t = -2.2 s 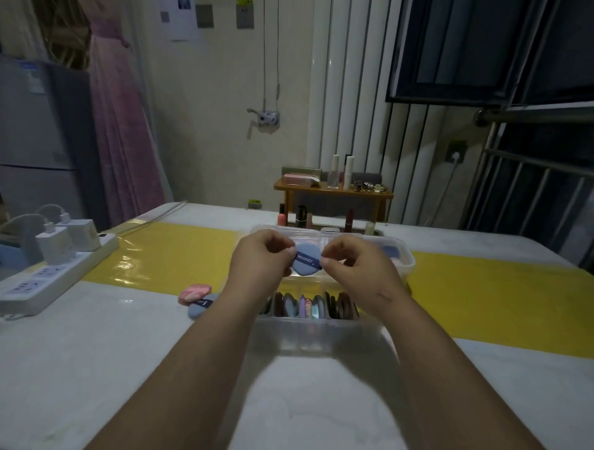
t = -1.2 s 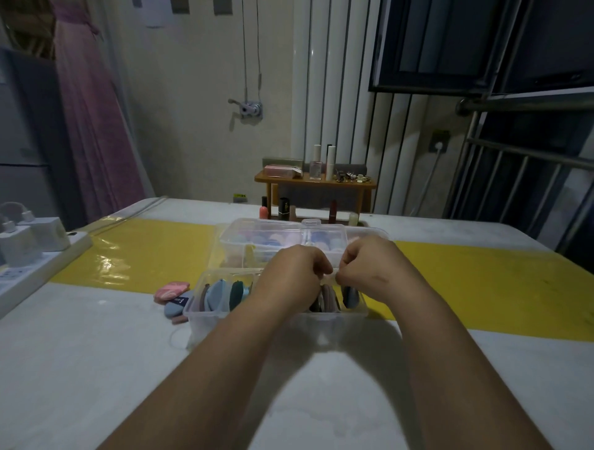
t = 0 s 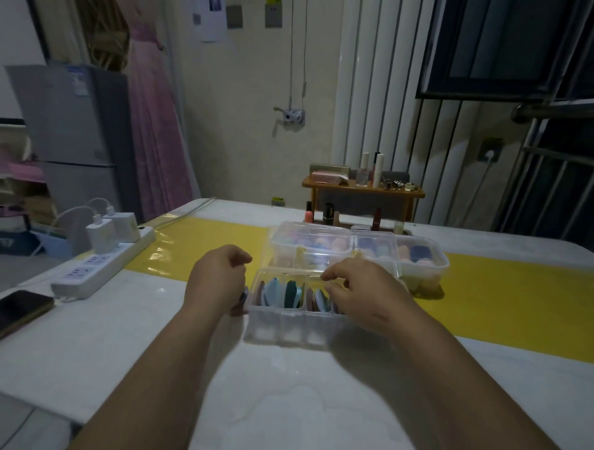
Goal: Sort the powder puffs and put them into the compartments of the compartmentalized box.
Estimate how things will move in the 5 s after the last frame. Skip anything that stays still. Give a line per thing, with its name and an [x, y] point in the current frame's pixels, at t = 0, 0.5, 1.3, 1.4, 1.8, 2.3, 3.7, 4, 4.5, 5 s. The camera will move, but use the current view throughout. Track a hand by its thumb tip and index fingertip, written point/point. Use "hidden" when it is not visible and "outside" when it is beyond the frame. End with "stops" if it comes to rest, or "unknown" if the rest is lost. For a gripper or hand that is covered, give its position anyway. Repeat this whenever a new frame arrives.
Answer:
bright pink powder puff: [234, 283] [237, 282] [257, 267] [264, 259] [317, 247] [390, 252] [450, 323] [450, 320] [447, 323] [446, 313]
left hand: [237, 267]/[250, 259] [233, 278]/[231, 274] [249, 265]/[258, 260] [245, 255]/[258, 244] [302, 237]/[308, 233] [379, 246]/[380, 238] [367, 276]/[396, 266] [369, 273]/[391, 265] [363, 275]/[388, 265] [336, 257]/[358, 248]
right hand: [329, 278]/[319, 271] [339, 295]/[337, 283] [358, 273]/[354, 270] [356, 272]/[350, 270] [353, 257]/[349, 253] [389, 249]/[393, 247] [445, 300]/[441, 297] [444, 295]/[444, 291] [442, 298]/[434, 292] [409, 270]/[397, 270]

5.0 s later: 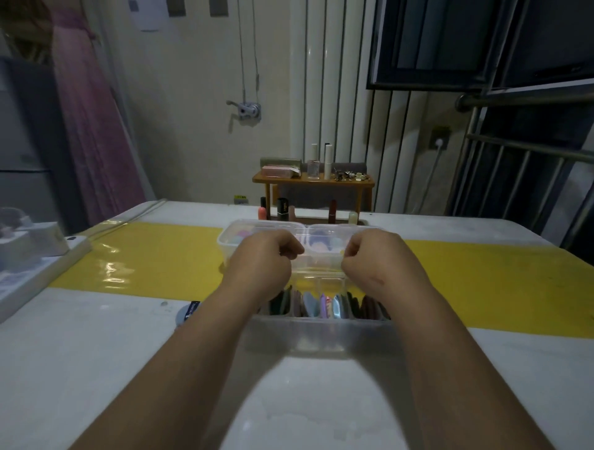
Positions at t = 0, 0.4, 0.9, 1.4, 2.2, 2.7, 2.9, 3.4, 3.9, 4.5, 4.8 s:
blue round powder puff with dark ribbon: [187, 313] [202, 296] [220, 275] [238, 254] [332, 259] [316, 283] [313, 291] [313, 304] [312, 308] [310, 300] [310, 300]
left hand: [281, 254]/[304, 242] [214, 270]/[231, 264] [205, 301]/[202, 295] [231, 234]/[229, 237] [293, 283]/[323, 280] [294, 292]/[314, 299] [293, 293]/[312, 298] [287, 293]/[307, 298] [281, 288]/[302, 293] [254, 266]/[279, 263] [223, 269]/[239, 267]
right hand: [354, 261]/[344, 262] [290, 269]/[279, 263] [298, 262]/[283, 255] [306, 251]/[295, 244] [338, 245]/[334, 247] [313, 269]/[307, 267] [308, 269]/[301, 269] [303, 280]/[300, 286] [308, 292]/[309, 287] [310, 264]/[299, 264] [305, 259]/[295, 256]

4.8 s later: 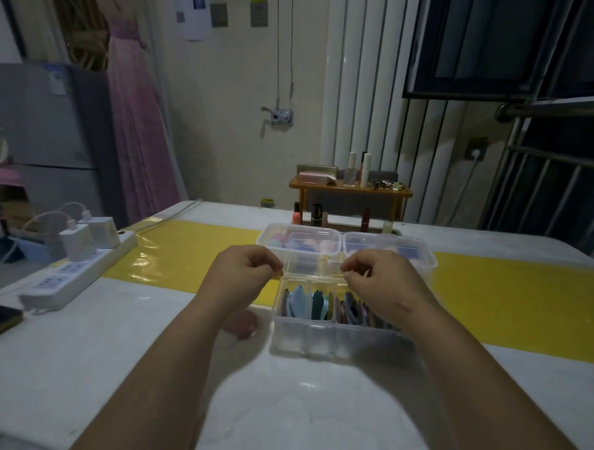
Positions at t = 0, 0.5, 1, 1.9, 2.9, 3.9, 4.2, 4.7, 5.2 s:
dusty rose powder puff: [241, 324] [257, 295] [274, 261] [305, 282] [291, 304] hidden hidden [301, 293] [301, 293]
clear compartment box with yellow handle: [349, 328] [349, 328] [349, 328] [349, 328] [349, 328] [349, 328] [349, 328] [346, 326] [338, 312]
left hand: [267, 271]/[283, 270] [264, 328]/[240, 314] [274, 245]/[265, 251] [288, 279]/[294, 277] [285, 294]/[285, 281] [285, 295]/[285, 282] [284, 285]/[285, 276] [283, 279]/[302, 269] [281, 264]/[283, 250]
right hand: [347, 266]/[336, 263] [344, 265]/[331, 260] [349, 260]/[337, 251] [313, 269]/[305, 272] [298, 285]/[289, 291] [295, 298]/[299, 306] [292, 295]/[288, 296] [360, 258]/[352, 262] [391, 249]/[387, 260]

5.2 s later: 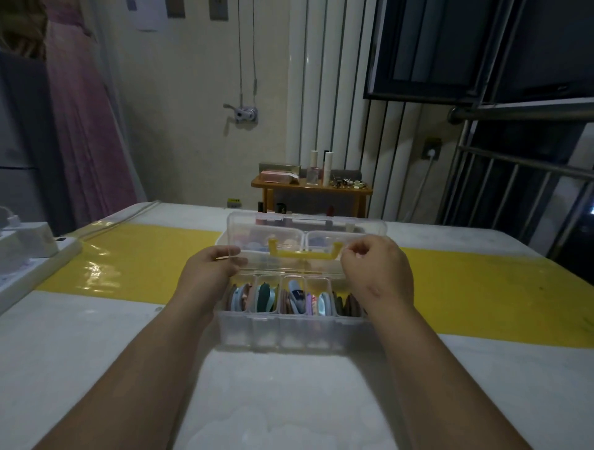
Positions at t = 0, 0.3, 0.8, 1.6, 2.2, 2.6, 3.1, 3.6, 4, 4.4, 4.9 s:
clear compartment box with yellow handle: [297, 314] [298, 311] [294, 309] [293, 299] [290, 301] [293, 302] [294, 301] [301, 299] [299, 303] [298, 301] [298, 278]
left hand: [242, 267]/[243, 252] [240, 264]/[240, 248] [228, 254]/[234, 248] [229, 271]/[237, 260] [257, 263]/[252, 258] [272, 272]/[270, 261] [274, 326]/[274, 279] [273, 299]/[269, 263] [268, 310]/[260, 266] [249, 321]/[252, 263] [248, 296]/[250, 233]
right hand: [350, 247]/[347, 257] [363, 246]/[375, 234] [394, 209]/[363, 226] [328, 264]/[337, 268] [322, 266]/[339, 255] [326, 266]/[338, 257] [309, 300]/[316, 260] [323, 314]/[325, 264] [323, 283]/[349, 265] [347, 333]/[340, 267] [348, 306]/[344, 244]

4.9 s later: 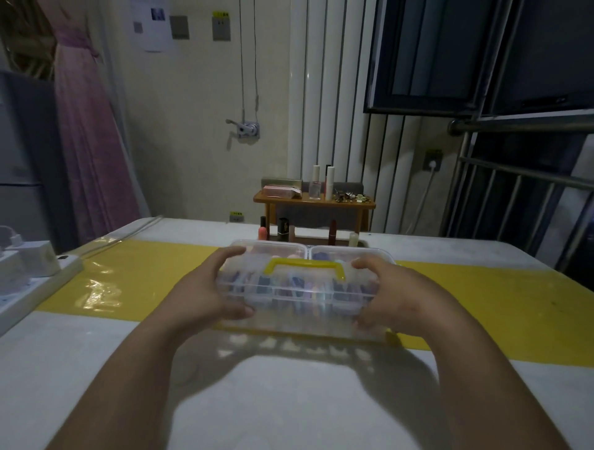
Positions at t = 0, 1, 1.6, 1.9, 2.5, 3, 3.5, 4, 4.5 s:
clear compartment box with yellow handle: [302, 297] [308, 243] [308, 241] [309, 242] [308, 242] [310, 243] [346, 247] [403, 251] [440, 253]
clear lidded tub of makeup sponges: [267, 253] [267, 253] [267, 253] [267, 253] [271, 274] [286, 276] [339, 284] [420, 287] [476, 286]
clear lidded tub of makeup sponges: [351, 258] [351, 258] [351, 258] [351, 258] [354, 278] [369, 281] [430, 291] [512, 296] [568, 297]
left hand: [251, 316]/[252, 251] [269, 278]/[264, 242] [268, 279]/[258, 238] [243, 272]/[234, 244] [232, 251]/[224, 239] [240, 261]/[243, 249] [273, 266]/[276, 254] [329, 268]/[328, 256] [370, 267]/[364, 257]
right hand: [354, 326]/[348, 261] [353, 271]/[353, 233] [349, 274]/[354, 225] [382, 261]/[390, 248] [377, 266]/[375, 259] [381, 269]/[379, 260] [422, 275]/[420, 266] [481, 282]/[474, 272] [522, 284]/[514, 274]

